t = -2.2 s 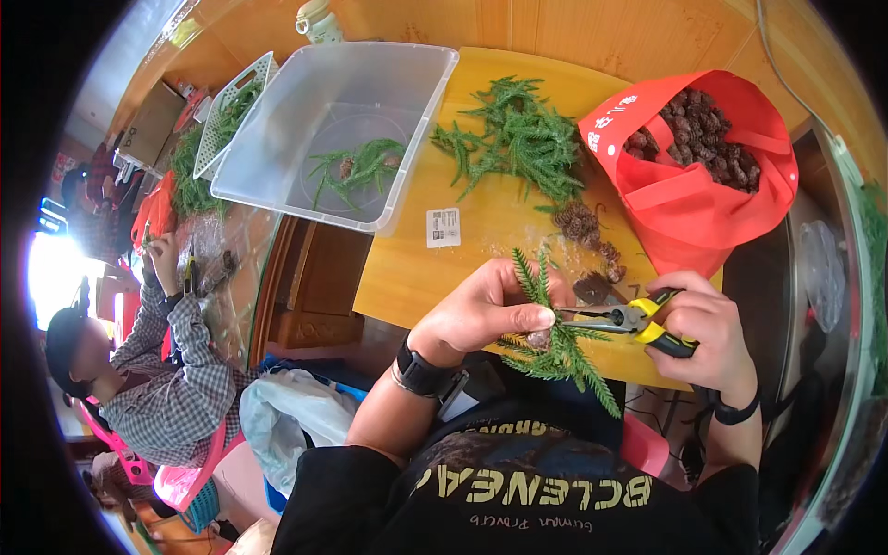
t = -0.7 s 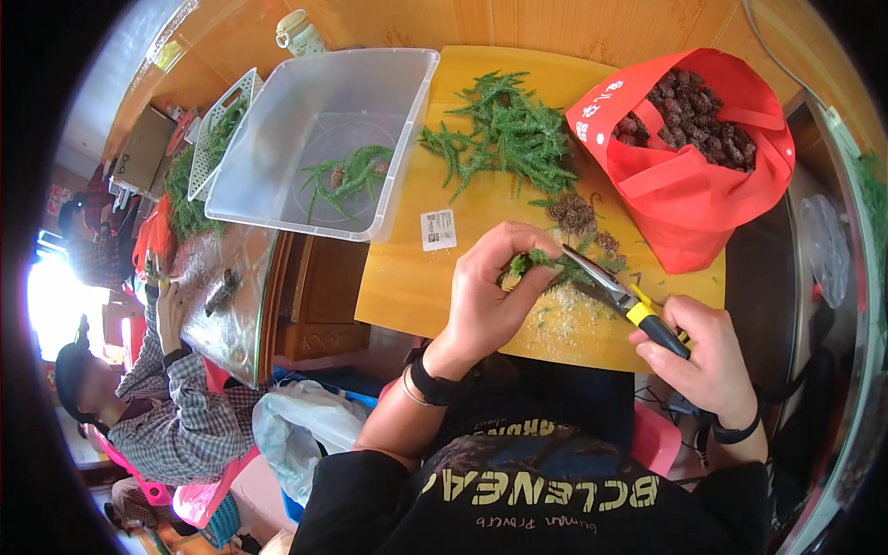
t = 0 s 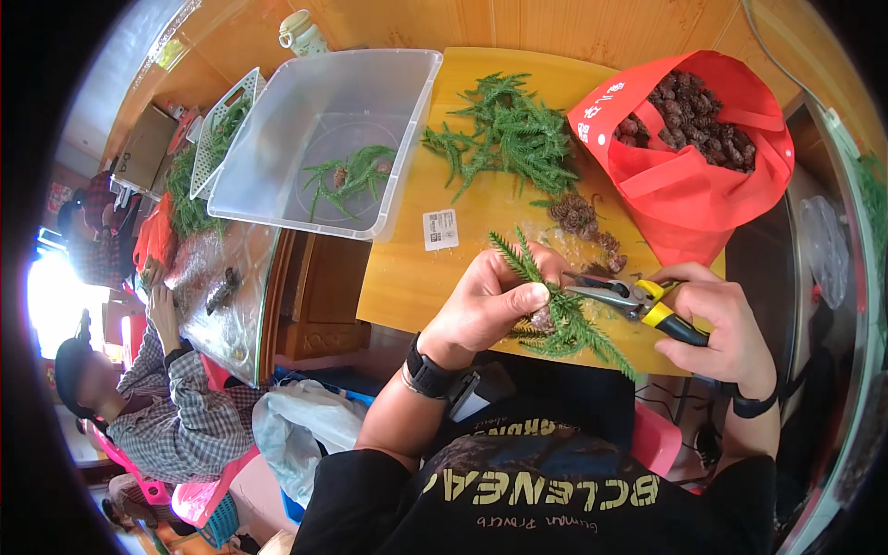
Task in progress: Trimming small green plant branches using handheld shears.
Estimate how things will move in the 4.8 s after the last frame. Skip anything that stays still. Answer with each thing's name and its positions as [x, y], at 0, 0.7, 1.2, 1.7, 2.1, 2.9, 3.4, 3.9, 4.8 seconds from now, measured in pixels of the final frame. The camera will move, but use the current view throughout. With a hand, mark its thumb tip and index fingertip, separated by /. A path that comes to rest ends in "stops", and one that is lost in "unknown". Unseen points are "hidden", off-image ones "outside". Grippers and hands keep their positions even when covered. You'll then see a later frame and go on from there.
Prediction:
yellow and black needle-nose pliers: [637, 302] [629, 308] [642, 286] [665, 280] [650, 264] stops
green fir sprig with wired pine cone: [559, 312] [553, 334] [553, 274] [555, 298] [583, 348] [612, 313] [611, 334] [598, 347] [598, 345]
left hand: [547, 293]/[545, 284] [547, 314]/[538, 312] [539, 266]/[549, 254] [547, 286]/[542, 281] [593, 344]/[591, 338] [615, 328]/[613, 310] [619, 340]/[623, 327] [601, 346]/[610, 324] [602, 346]/[604, 329]
right hand: [664, 347]/[694, 325] [659, 337]/[682, 322] [664, 322]/[687, 315] [673, 310]/[683, 301] [625, 355]/[633, 307] [637, 314]/[646, 311] [645, 351]/[644, 326] [628, 347]/[634, 319] [631, 340]/[639, 322]

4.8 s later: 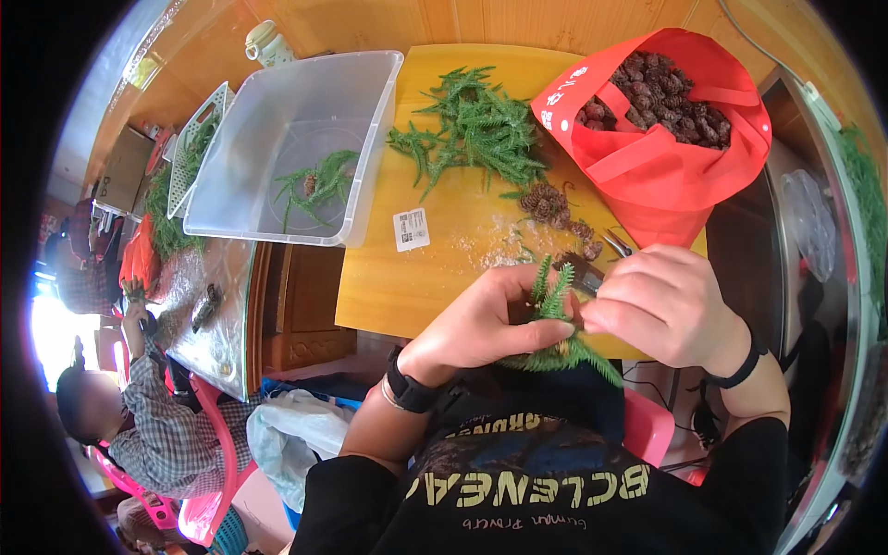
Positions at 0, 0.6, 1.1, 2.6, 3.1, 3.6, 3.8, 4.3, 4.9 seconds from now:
yellow and black needle-nose pliers: [619, 247] [619, 247] [619, 247] [619, 247] [634, 263] [659, 299] [631, 302] [617, 309] [620, 306]
green fir sprig with wired pine cone: [561, 333] [560, 343] [556, 323] [559, 305] [535, 323] [536, 295] [537, 324] [537, 335] [538, 310]
left hand: [566, 334]/[566, 317] [567, 342]/[564, 321] [558, 327]/[551, 307] [559, 316]/[554, 301] [544, 307]/[543, 295] [540, 296]/[528, 282] [546, 309]/[535, 292] [548, 320]/[536, 294] [539, 314]/[532, 296]
right hand: [595, 326]/[601, 308] [602, 327]/[609, 316] [597, 313]/[604, 295] [612, 314]/[613, 285] [646, 290]/[655, 271] [653, 331]/[655, 328] [633, 337]/[647, 318] [624, 333]/[645, 322] [626, 340]/[645, 323]

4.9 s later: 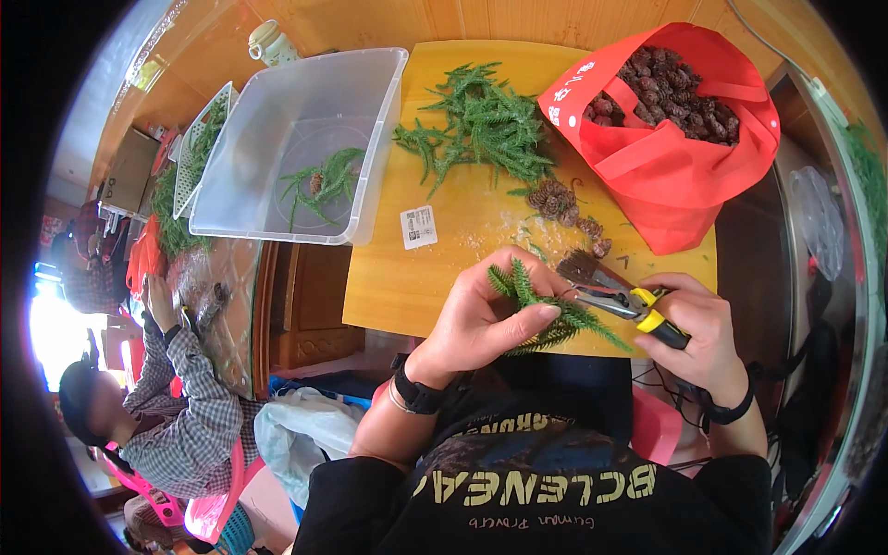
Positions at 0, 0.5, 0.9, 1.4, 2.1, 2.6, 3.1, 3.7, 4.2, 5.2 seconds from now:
yellow and black needle-nose pliers: [633, 305] [632, 304] [626, 302] [629, 303] [643, 331] [653, 370] [644, 387] [615, 281] stops
green fir sprig with wired pine cone: [549, 309] [548, 304] [547, 304] [546, 305] [533, 312] [550, 362] [520, 337] [506, 282] [506, 281] [513, 281]
left hand: [551, 314]/[544, 296] [554, 308]/[540, 290] [553, 308]/[535, 290] [553, 309]/[536, 291] [556, 318]/[539, 299] [584, 375]/[583, 351] [539, 354]/[529, 336] [529, 291]/[526, 275] [525, 287]/[522, 275] [531, 280]/[534, 271]
right hand: [638, 340]/[658, 323] [643, 334]/[663, 320] [641, 331]/[663, 319] [642, 330]/[663, 320] [656, 360]/[676, 344] [687, 355]/[702, 380] [697, 394]/[694, 440] [639, 317]/[656, 291] [635, 309]/[652, 289] [640, 307]/[660, 293]

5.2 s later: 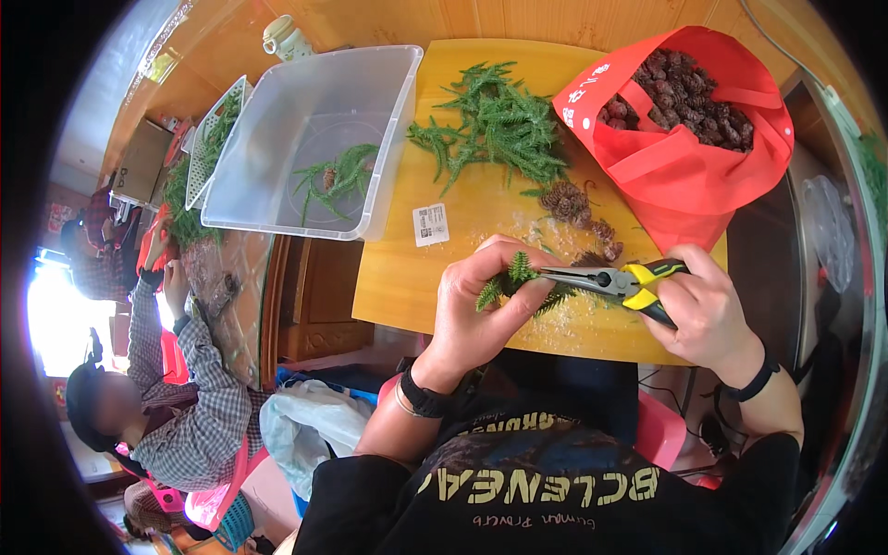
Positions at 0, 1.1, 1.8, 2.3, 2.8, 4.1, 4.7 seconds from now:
yellow and black needle-nose pliers: [620, 284] [625, 294] [626, 292] [686, 263] [677, 274] [686, 284] [686, 284]
green fir sprig with wired pine cone: [522, 282] [530, 304] [541, 300] [312, 168] [343, 165] stops
left hand: [540, 282]/[543, 273] [552, 322]/[528, 291] [553, 315]/[539, 279] [318, 171]/[305, 148] [481, 181]/[468, 135] [486, 271]/[482, 233] [486, 273]/[477, 247]
right hand: [647, 312]/[668, 300] [667, 309]/[683, 286] [671, 307]/[688, 291] [697, 292]/[705, 288] [684, 309]/[695, 300] [595, 246]/[600, 245] [597, 245]/[598, 240]

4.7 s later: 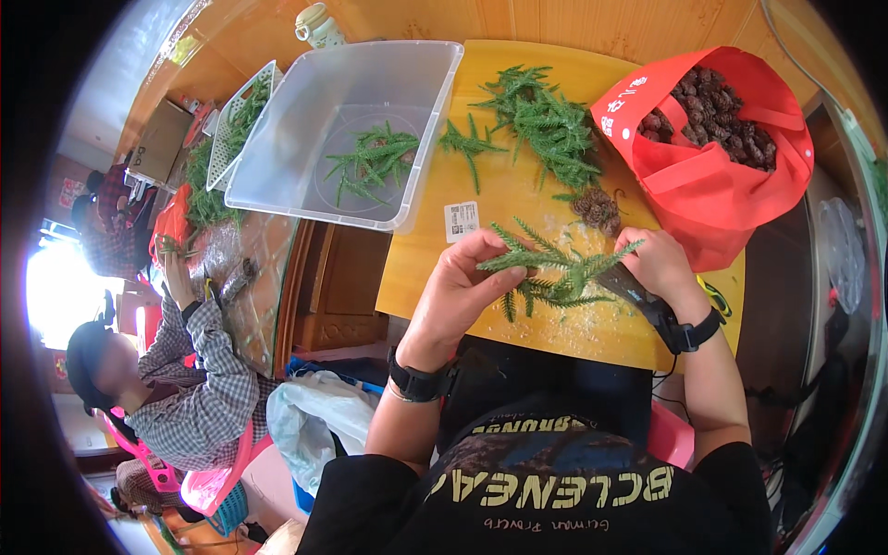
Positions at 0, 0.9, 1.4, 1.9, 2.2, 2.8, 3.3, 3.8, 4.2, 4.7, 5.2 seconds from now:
branched green fir sprig: [552, 268] [553, 277] [557, 274] [557, 276] [559, 277] [577, 291] [583, 307] [582, 309] [585, 311] [603, 326] [613, 314]
left hand: [521, 273]/[514, 248] [522, 280]/[524, 248] [510, 283]/[528, 279] [527, 296]/[542, 292] [529, 301]/[545, 292] [556, 311]/[577, 307] [564, 322]/[589, 322] [566, 327]/[585, 324] [570, 326]/[587, 326] [580, 337]/[599, 325] [602, 324]/[599, 296]
right hand: [623, 254]/[624, 249] [625, 252]/[621, 246] [626, 253]/[625, 248] [622, 257]/[623, 249] [621, 258]/[623, 249] [596, 287]/[594, 277] [592, 298]/[590, 299] [590, 297]/[590, 298] [590, 305]/[591, 300] [602, 302]/[604, 303] [643, 308]/[646, 297]

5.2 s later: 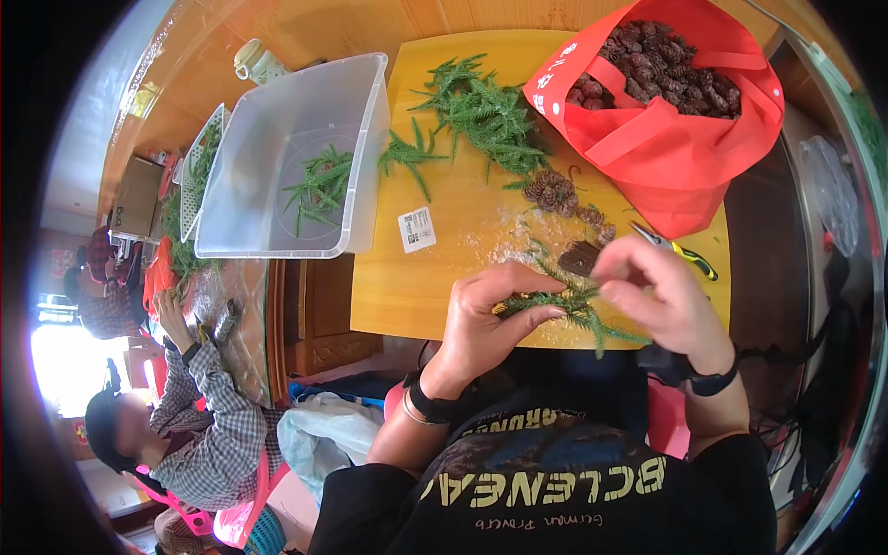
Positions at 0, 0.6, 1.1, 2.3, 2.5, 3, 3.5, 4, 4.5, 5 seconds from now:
yellow and black needle-nose pliers: [672, 248] [675, 258] [624, 303] [586, 326] [584, 323] [570, 300] [677, 235] [656, 240] [685, 259] hidden
branched green fir sprig: [572, 302] [568, 289] [574, 302] [566, 324] [573, 311] [562, 312] [472, 281] [447, 256] stops
small brown pine cone: hidden hidden hidden hidden hidden hidden hidden [548, 183] [535, 204] [505, 238]
left hand: [562, 315]/[554, 286] [546, 309]/[537, 288] [557, 319]/[547, 295] [543, 329]/[552, 309] [541, 321]/[547, 310] [527, 311]/[537, 294] [469, 275]/[448, 240] [538, 211]/[560, 193] [535, 211]/[536, 192] [511, 255]/[499, 221]
right hand: [604, 292]/[608, 279] [690, 281]/[700, 269] [652, 343]/[664, 314] [621, 354]/[645, 331] [627, 351]/[632, 321] [606, 329]/[618, 305] [685, 266]/[698, 260] [667, 267]/[671, 251] [582, 234]/[585, 231] [603, 191]/[609, 183]

